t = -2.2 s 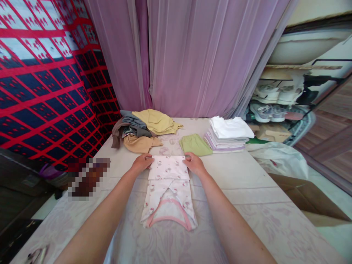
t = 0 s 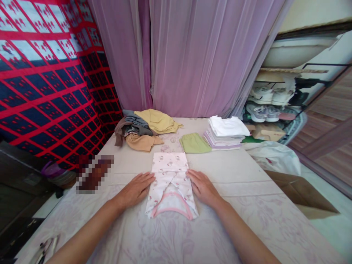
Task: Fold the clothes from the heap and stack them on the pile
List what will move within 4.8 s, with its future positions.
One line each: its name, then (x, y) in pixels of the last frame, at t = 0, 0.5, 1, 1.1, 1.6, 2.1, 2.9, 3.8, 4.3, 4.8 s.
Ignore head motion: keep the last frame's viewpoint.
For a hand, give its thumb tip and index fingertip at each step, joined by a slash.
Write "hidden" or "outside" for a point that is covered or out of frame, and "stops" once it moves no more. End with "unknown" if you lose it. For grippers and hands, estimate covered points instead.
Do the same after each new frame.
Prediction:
white patterned shirt with pink collar: (171, 183) (171, 183) (169, 165) (169, 161) (169, 162) (171, 162) (169, 162) (169, 162) (168, 163) (172, 160)
left hand: (149, 189)/(157, 180) (152, 197)/(157, 196) (157, 162)/(158, 165) (157, 155)/(157, 159) (156, 156)/(155, 150) (175, 166)/(172, 157) (165, 161)/(165, 152) (157, 158)/(155, 161) (160, 156)/(157, 158) unknown
right hand: (193, 184)/(184, 175) (195, 198)/(182, 194) (185, 162)/(183, 164) (184, 157)/(183, 157) (184, 155)/(185, 149) (184, 155)/(185, 149) (173, 161)/(173, 153) (186, 166)/(187, 163) (186, 166)/(186, 166) (188, 168)/(189, 167)

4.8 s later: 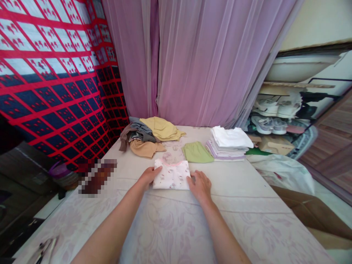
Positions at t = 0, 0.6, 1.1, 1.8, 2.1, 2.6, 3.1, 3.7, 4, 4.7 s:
white patterned shirt with pink collar: (174, 168) (179, 163) (232, 116) (232, 133) (234, 133) stops
right hand: (190, 178)/(191, 177) (222, 176)/(218, 176) (222, 174)/(217, 174) (221, 175)/(215, 175) (220, 175)/(215, 175) (221, 175)/(215, 175) (220, 174)/(214, 174) (218, 177)/(212, 177) (213, 180)/(209, 177) (193, 165)/(191, 165)

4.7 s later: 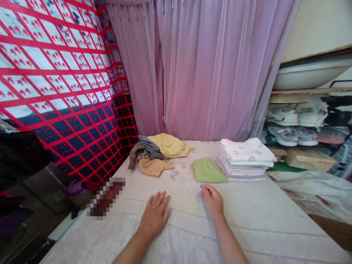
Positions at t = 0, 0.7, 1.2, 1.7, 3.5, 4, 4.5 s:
yellow strap dress: (171, 145) (171, 145) (171, 145) (171, 145) (167, 174) (176, 184) (187, 197)
left hand: (169, 210)/(169, 197) (168, 210)/(170, 197) (172, 194)/(172, 184) (160, 155)/(160, 147) (147, 164)/(138, 162) unknown
right hand: (203, 186)/(201, 186) (216, 182)/(215, 182) (216, 181)/(215, 182) (214, 182)/(213, 183) (211, 182)/(207, 183) (213, 181)/(210, 179) (205, 199)/(201, 194)

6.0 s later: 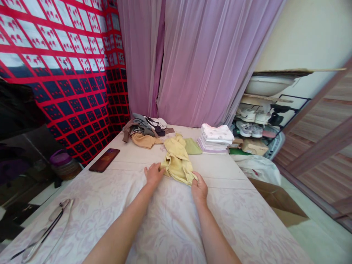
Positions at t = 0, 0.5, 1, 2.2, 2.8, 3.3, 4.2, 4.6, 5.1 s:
yellow strap dress: (178, 161) (154, 162) (155, 168) (163, 162) (158, 173) (163, 169) (161, 160) stops
right hand: (196, 180)/(193, 173) (161, 175)/(157, 175) (175, 147)/(175, 141) (196, 162)/(196, 160) (192, 155)/(191, 156) (190, 150)/(190, 152) (185, 176)/(184, 173) (195, 185)/(191, 185) (194, 186)/(193, 187)

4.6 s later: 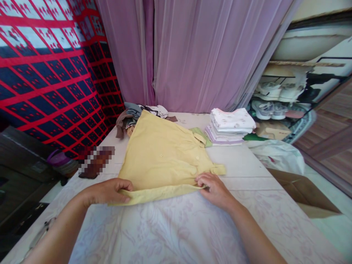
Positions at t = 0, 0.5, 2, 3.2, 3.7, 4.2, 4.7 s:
left hand: (129, 202)/(129, 200) (121, 210)/(121, 211) (159, 191)/(161, 176) (122, 190)/(130, 177) (119, 194)/(128, 184) (191, 196)/(195, 182) (208, 203)/(205, 182)
right hand: (204, 189)/(199, 189) (205, 191)/(202, 192) (171, 199)/(167, 183) (201, 181)/(196, 179) (213, 176)/(207, 172) (219, 172)/(217, 170) (228, 172)/(232, 177)

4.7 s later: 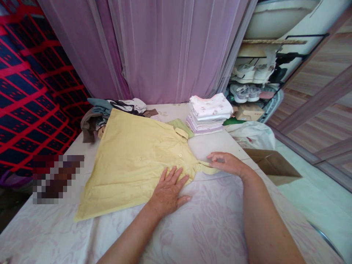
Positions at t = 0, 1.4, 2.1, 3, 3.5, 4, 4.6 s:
yellow strap dress: (137, 163) (136, 163) (137, 161) (142, 147) (143, 149) (142, 147) (139, 148)
left hand: (191, 200)/(188, 177) (184, 191)/(182, 178) (152, 191)/(160, 177) (105, 160)/(103, 162) (109, 160)/(105, 152) (125, 168)/(124, 157) (128, 169)/(127, 159)
right hand: (209, 163)/(213, 167) (190, 169)/(185, 168) (187, 173)/(180, 173) (180, 153)/(183, 153) (183, 150)/(182, 145) (171, 165)/(169, 155) (188, 157)/(191, 157)

